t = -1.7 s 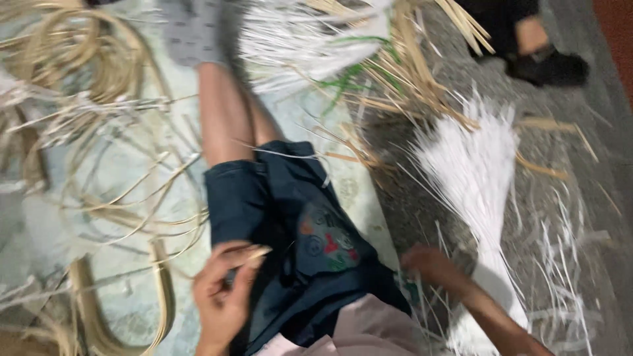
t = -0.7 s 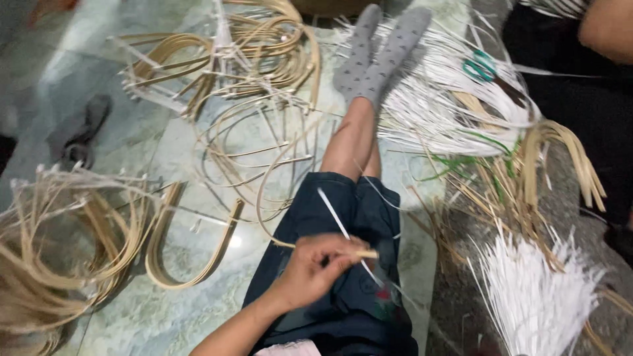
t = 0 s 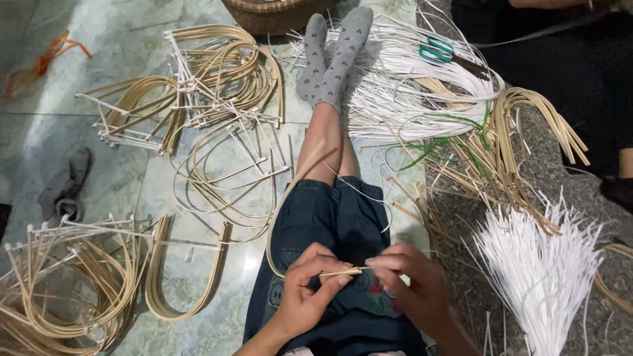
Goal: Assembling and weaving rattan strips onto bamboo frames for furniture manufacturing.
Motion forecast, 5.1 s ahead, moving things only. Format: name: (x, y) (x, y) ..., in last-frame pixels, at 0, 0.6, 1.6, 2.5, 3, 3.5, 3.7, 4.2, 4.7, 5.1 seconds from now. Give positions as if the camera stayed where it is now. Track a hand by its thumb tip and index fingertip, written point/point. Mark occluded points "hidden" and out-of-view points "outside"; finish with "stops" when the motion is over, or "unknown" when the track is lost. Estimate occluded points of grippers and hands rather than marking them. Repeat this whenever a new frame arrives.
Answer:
bent bamboo frame piece: (273, 265) (276, 257) (270, 250) (271, 248) (272, 259) (268, 247) (259, 257) (266, 246) (326, 221) (326, 213)
white rattan strip: (364, 268) (365, 271) (371, 271) (385, 287) (373, 281) (381, 277) (379, 293) (370, 284) (337, 290) (378, 267)
left hand: (345, 279)/(349, 269) (352, 282)/(359, 266) (365, 286)/(365, 277) (372, 278)/(385, 264) (365, 276)/(370, 263) (371, 286)/(376, 272) (365, 282)/(378, 265) (370, 291)/(376, 273) (345, 297)/(348, 282) (341, 298)/(346, 276)
right hand: (380, 269)/(374, 261) (368, 278)/(375, 269) (384, 268)/(381, 261) (375, 316)/(383, 311) (377, 296)/(370, 301) (378, 285)/(377, 292) (387, 318)/(379, 316) (364, 295)/(354, 299) (322, 278)/(317, 258) (407, 276)/(401, 257)

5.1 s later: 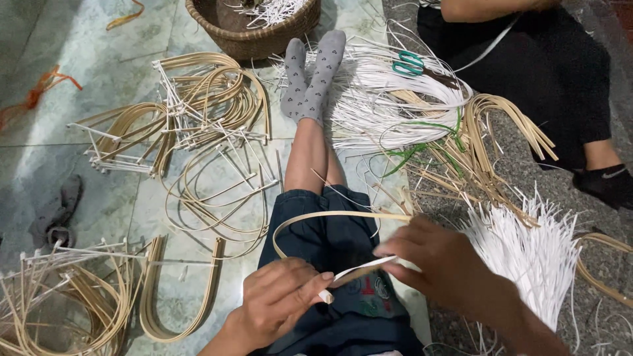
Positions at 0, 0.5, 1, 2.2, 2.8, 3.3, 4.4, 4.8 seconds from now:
bent bamboo frame piece: (307, 217) (287, 214) (267, 213) (280, 212) (296, 230) (279, 219) (297, 233) (269, 215)
white rattan strip: (361, 266) (344, 231) (306, 243) (280, 266) (325, 243) (279, 269) (273, 269) (276, 246)
left hand: (326, 297)/(328, 273) (215, 242)/(217, 236) (231, 236)/(232, 228) (288, 280)/(281, 266) (267, 274)/(267, 263) (283, 281)/(281, 267) (274, 273)/(274, 261) (281, 273)/(274, 259)
right hand: (389, 272)/(382, 254) (474, 231)/(463, 223) (518, 245)/(518, 227) (279, 253)/(278, 247) (372, 198)/(371, 193) (284, 263)/(283, 254) (287, 274)/(284, 265) (278, 239)/(280, 232)

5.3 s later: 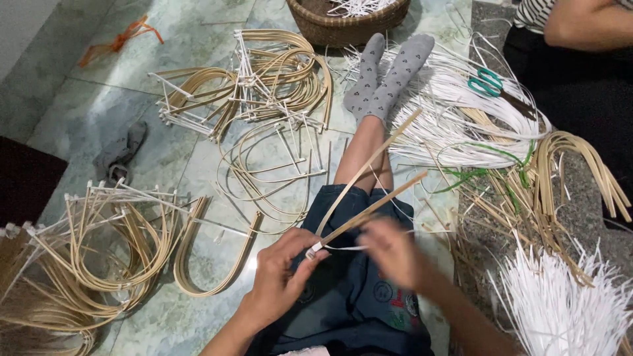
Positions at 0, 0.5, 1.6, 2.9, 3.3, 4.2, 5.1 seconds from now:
bent bamboo frame piece: (351, 222) (336, 204) (391, 203) (413, 271) (423, 273) (394, 259) (345, 189)
white rattan strip: (346, 248) (338, 240) (370, 219) (396, 243) (422, 251) (362, 290) (363, 268)
left hand: (320, 255)/(318, 244) (334, 260)/(334, 245) (346, 223)/(351, 209) (372, 268)/(380, 259) (370, 274)/(389, 259) (342, 268)/(359, 247) (296, 204)/(301, 192)
right hand: (369, 240)/(365, 235) (340, 232)/(342, 224) (380, 228)/(374, 224) (424, 229)/(420, 244) (457, 243)/(445, 258) (372, 329)/(390, 335) unknown

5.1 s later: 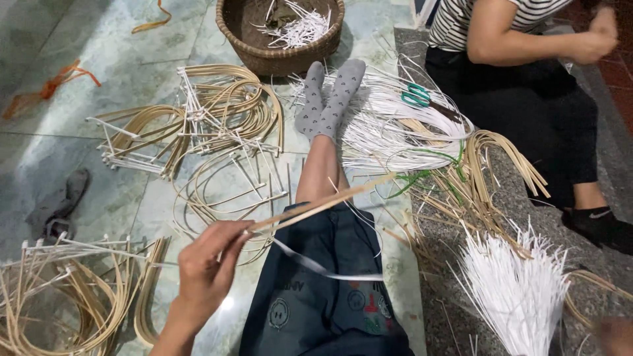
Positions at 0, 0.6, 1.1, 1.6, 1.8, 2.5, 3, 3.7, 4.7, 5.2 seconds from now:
bent bamboo frame piece: (292, 214) (270, 219) (278, 226) (332, 214) (328, 211) (321, 245) (328, 252) (335, 238) (332, 286) (295, 231)
white rattan strip: (322, 288) (320, 271) (319, 263) (321, 255) (311, 241) (311, 257) (318, 239) (329, 287) (321, 260) (330, 245)
left hand: (244, 236)/(248, 223) (216, 249)/(218, 239) (209, 241)/(212, 231) (281, 252)/(296, 222) (280, 251)/(295, 219) (290, 266)/(294, 250) (294, 273)/(302, 255) (300, 265)/(312, 237) (300, 289)/(313, 265) (252, 259)/(261, 239)

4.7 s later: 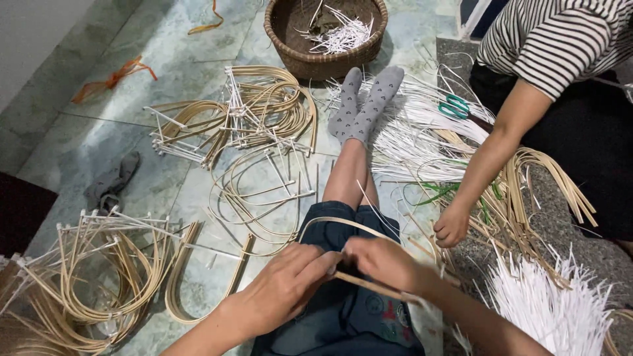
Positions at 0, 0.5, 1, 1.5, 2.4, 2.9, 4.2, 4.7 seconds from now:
bent bamboo frame piece: (354, 281) (322, 224) (317, 213) (343, 217) (344, 268) (340, 266) (341, 269) (345, 268)
white rattan strip: (343, 257) (353, 246) (364, 261) (324, 251) (334, 232) (326, 236) (330, 273) (338, 243)
left hand: (323, 280)/(337, 257) (279, 246)/(289, 228) (284, 227)/(289, 215) (301, 252)/(316, 222) (316, 276)/(316, 259) (310, 278)/(312, 254) (324, 273)/(319, 259) (320, 277)/(320, 260)
right hand: (353, 259)/(349, 258) (423, 261)/(415, 266) (555, 306)/(566, 306) (338, 275)/(328, 270) (349, 207)/(348, 209) (343, 214)/(341, 220) (352, 269)/(354, 278) (356, 222)/(351, 232)

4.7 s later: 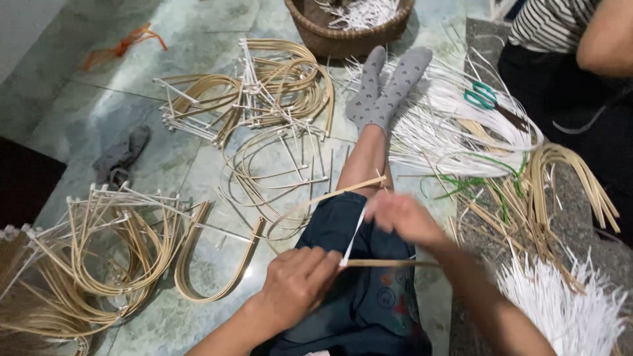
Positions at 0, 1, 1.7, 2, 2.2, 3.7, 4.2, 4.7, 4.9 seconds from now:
bent bamboo frame piece: (364, 263) (337, 244) (390, 229) (370, 223) (365, 226) (360, 242) stops
white rattan strip: (354, 235) (372, 267) (379, 270) (356, 283) (344, 261) (347, 264) (351, 263) (350, 264) (357, 272)
left hand: (337, 270)/(338, 254) (296, 262)/(310, 238) (349, 238)/(366, 220) (328, 243)/(344, 214) (329, 247)/(342, 212) (327, 259)/(340, 232) (330, 261)/(345, 235) (329, 262)/(344, 236) (331, 265)/(341, 240)
right hand: (374, 215)/(369, 224) (488, 298)/(484, 293) (418, 256)/(424, 230) (361, 257)/(358, 246) (357, 297)/(353, 289) (363, 283)/(357, 284) (364, 277)/(357, 280) (361, 273)/(361, 277) (377, 287)/(378, 291)

